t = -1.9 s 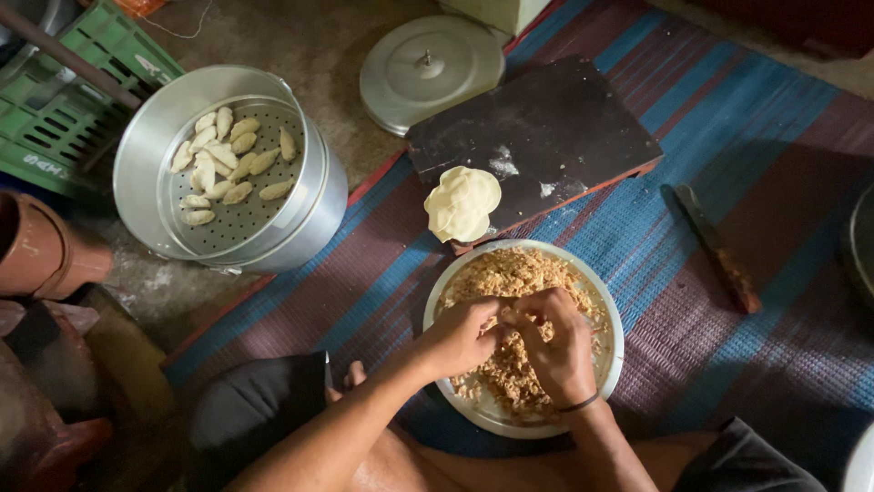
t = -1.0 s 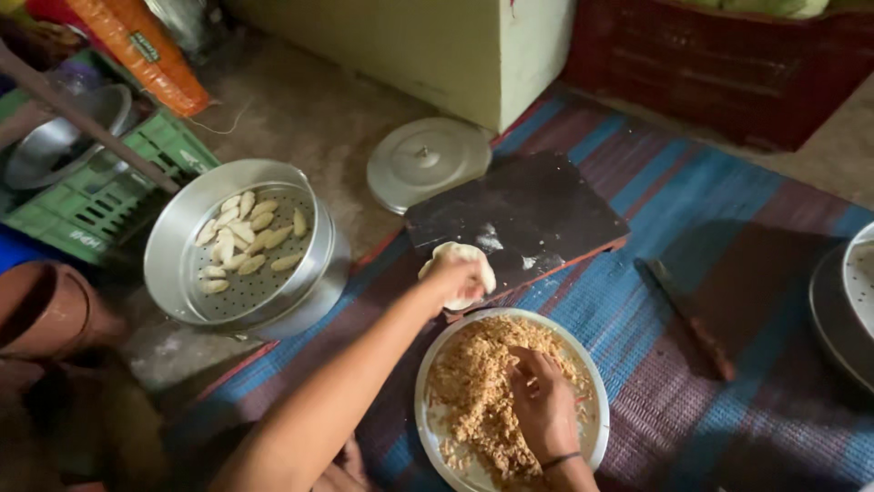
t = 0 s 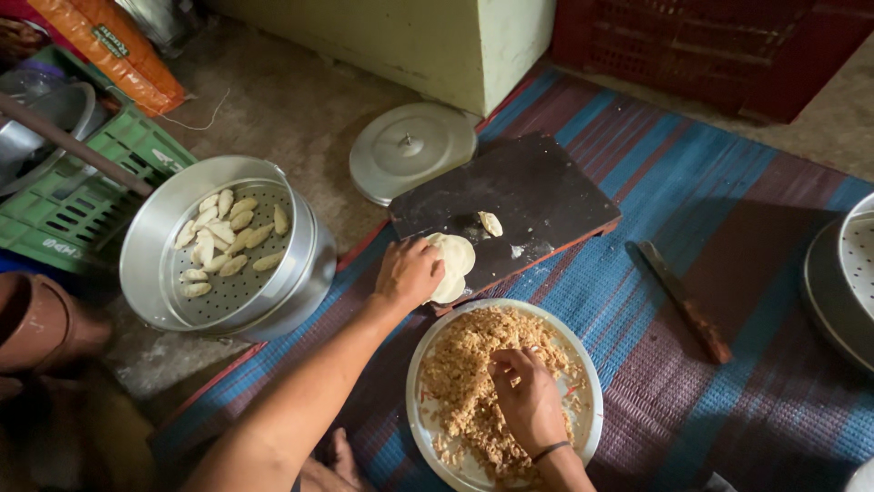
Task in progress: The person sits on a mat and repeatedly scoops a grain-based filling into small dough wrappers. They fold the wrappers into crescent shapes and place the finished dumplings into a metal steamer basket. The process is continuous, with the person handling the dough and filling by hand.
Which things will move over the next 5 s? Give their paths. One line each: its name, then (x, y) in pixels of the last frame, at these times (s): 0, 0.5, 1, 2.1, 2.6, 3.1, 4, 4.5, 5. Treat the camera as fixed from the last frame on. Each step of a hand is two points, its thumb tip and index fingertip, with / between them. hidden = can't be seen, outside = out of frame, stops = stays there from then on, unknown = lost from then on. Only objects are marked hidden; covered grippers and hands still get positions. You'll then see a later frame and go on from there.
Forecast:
round dough wrapper / dumpling: hidden (444, 257) (413, 225) (456, 359) (437, 357) (447, 374) (456, 380) (457, 387) (444, 377)
left hand: (440, 262)/(435, 258) (440, 258)/(438, 256) (409, 224)/(408, 209) (449, 356)/(460, 346) (435, 349)/(447, 340) (446, 380)/(452, 355) (455, 378)/(471, 370) (453, 385)/(469, 371) (448, 363)/(459, 359)
right hand: (497, 367)/(495, 359) (496, 368)/(497, 360) (510, 401)/(516, 363) (468, 384)/(461, 364) (461, 395)/(460, 395) (502, 406)/(497, 397) (484, 379)/(473, 370) (485, 385)/(474, 374) (462, 391)/(467, 375)

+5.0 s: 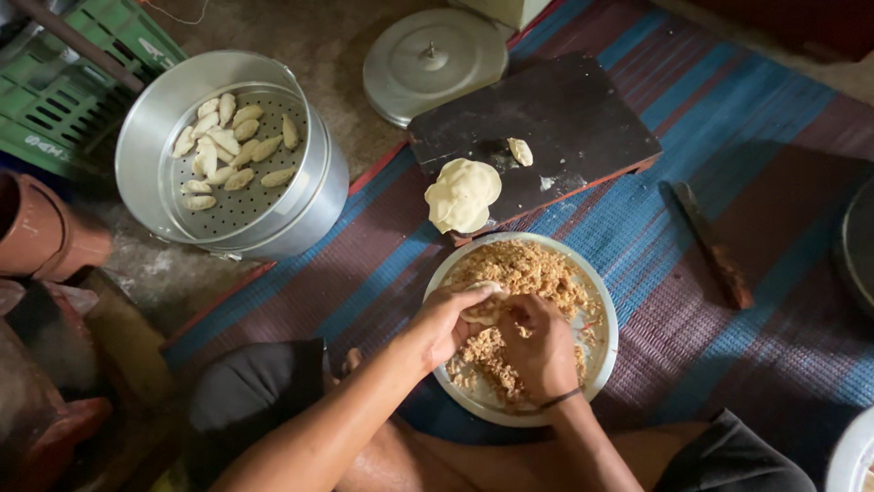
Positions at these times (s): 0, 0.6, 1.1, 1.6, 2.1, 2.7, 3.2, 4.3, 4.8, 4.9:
left hand: (489, 290)/(499, 288) (497, 310)/(511, 295) (495, 288)/(504, 280) (501, 294)/(509, 294) (500, 292)/(505, 283) (492, 296)/(503, 286) (487, 288)/(508, 276) (501, 305)/(508, 292) (484, 292)/(494, 288) (491, 294)/(498, 295)
right hand: (503, 318)/(507, 303) (513, 311)/(509, 304) (547, 326)/(538, 329) (531, 319)/(528, 294) (540, 318)/(543, 304) (524, 315)/(517, 299) (532, 311)/(529, 303) (518, 314)/(520, 303) (506, 316)/(503, 303) (519, 310)/(511, 303)

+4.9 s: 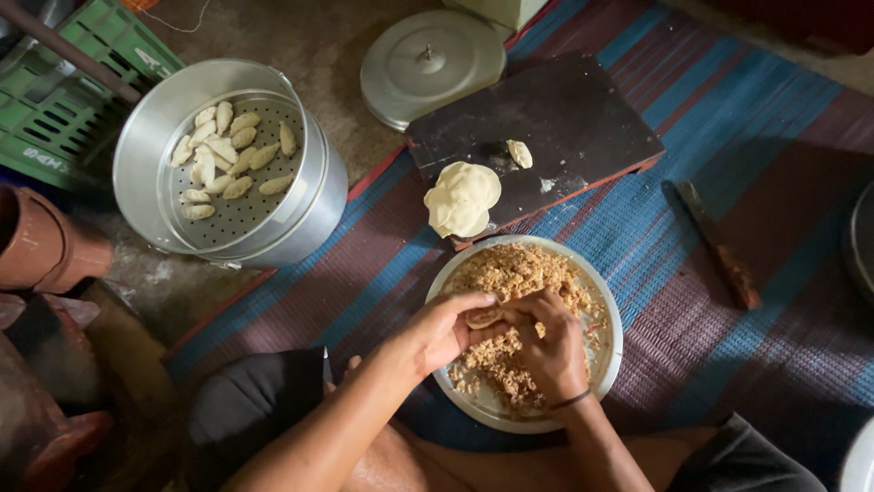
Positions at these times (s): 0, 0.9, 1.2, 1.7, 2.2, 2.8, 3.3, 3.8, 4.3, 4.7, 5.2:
round dough wrapper / dumpling: (483, 314) (495, 314) (487, 312) (491, 321) (493, 321) (504, 313) (525, 303) (531, 308) (529, 311) (526, 301) (172, 164)
left hand: (490, 298)/(496, 299) (493, 317)/(511, 311) (485, 306)/(502, 303) (495, 318)/(508, 288) (491, 323)/(505, 291) (500, 336)/(513, 287) (518, 319)/(526, 312) (515, 324)/(526, 306) (529, 316)/(522, 315) (533, 305)/(536, 306) (198, 153)/(196, 140)
right hand: (518, 314)/(510, 307) (511, 318)/(513, 304) (510, 321)/(503, 307) (512, 325)/(503, 314) (515, 322)/(503, 313) (523, 312)/(521, 312) (540, 308)/(538, 302) (547, 311)/(539, 299) (549, 320)/(539, 306) (568, 290)/(562, 292) (533, 299)/(540, 284)

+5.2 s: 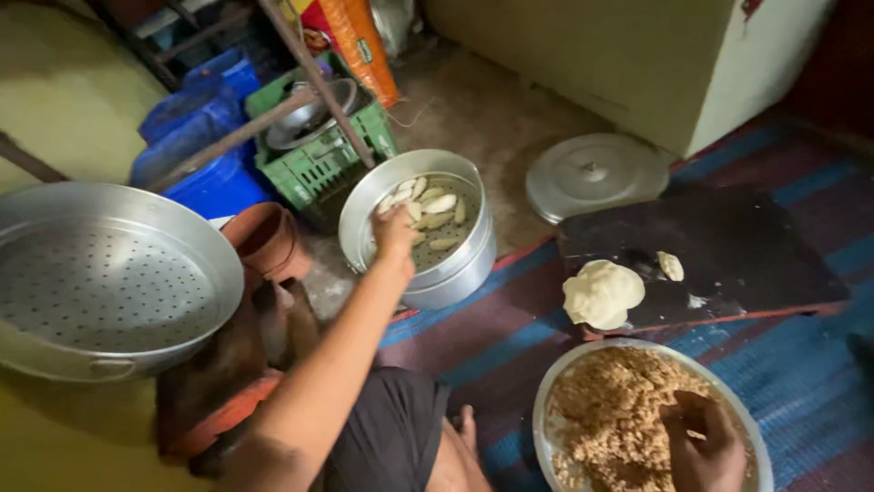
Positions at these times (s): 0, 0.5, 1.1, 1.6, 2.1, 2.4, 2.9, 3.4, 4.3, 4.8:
round dough wrapper / dumpling: hidden hidden hidden hidden hidden (623, 285) (628, 289) (625, 287) (680, 314) (647, 391)
left hand: (409, 204)/(409, 195) (605, 298)/(607, 269) (612, 264)/(606, 262) (604, 265)/(602, 260) (611, 268)/(607, 264) (606, 266)/(610, 263) (612, 281)/(599, 283) (609, 274)/(597, 276) (674, 304)/(677, 295) (657, 393)/(660, 381)
right hand: (666, 411)/(677, 399) (665, 415)/(668, 404) (668, 417)/(665, 405) (665, 421)/(720, 380) (739, 452)/(775, 434) (729, 437)/(755, 419) (729, 434)/(751, 419) (729, 435)/(750, 421) (722, 437)/(748, 414) (693, 457)/(693, 451)

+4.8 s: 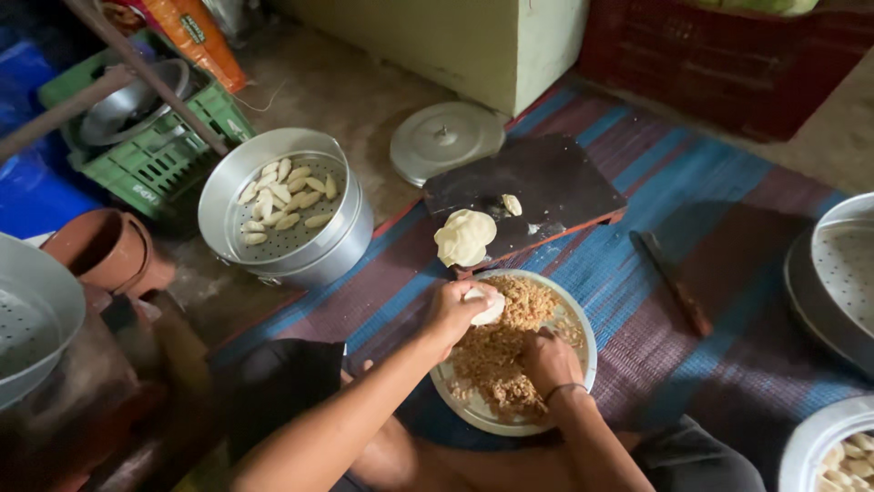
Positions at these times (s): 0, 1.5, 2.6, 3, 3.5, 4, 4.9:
round dough wrapper / dumpling: (485, 305) (496, 342) (471, 326) (461, 327) (470, 337) (463, 335) (474, 340)
left hand: (491, 303)/(493, 295) (489, 330)/(501, 334) (470, 329)/(479, 320) (467, 323)/(474, 319) (472, 332)/(482, 330) (470, 330)/(478, 326) (469, 337)/(480, 335)
right hand: (526, 347)/(527, 344) (527, 341)/(527, 321) (526, 349)/(533, 353) (515, 365)/(518, 353) (515, 340)/(513, 335) (523, 352)/(521, 345) (496, 356)/(495, 342)

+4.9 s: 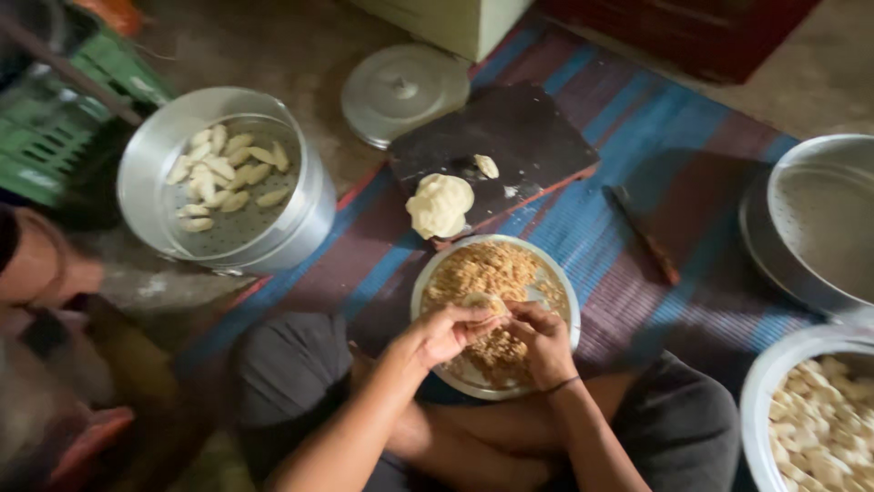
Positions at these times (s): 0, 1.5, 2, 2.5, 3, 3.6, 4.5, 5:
round dough wrapper / dumpling: (485, 310) (480, 320) (484, 321) (484, 325) (477, 324) (477, 328) (490, 318) (488, 319)
left hand: (483, 310)/(493, 306) (478, 319)/(494, 311) (480, 320)/(497, 310) (477, 317)/(495, 317) (474, 318)/(490, 318) (475, 324)/(488, 315) (491, 327)/(494, 318) (499, 320)/(495, 315)
right hand: (507, 323)/(504, 308) (507, 324)/(500, 315) (511, 324)/(503, 314) (506, 326)/(498, 318) (496, 332)/(484, 316) (493, 339)/(481, 326) (501, 317)/(499, 310) (502, 317)/(501, 313)

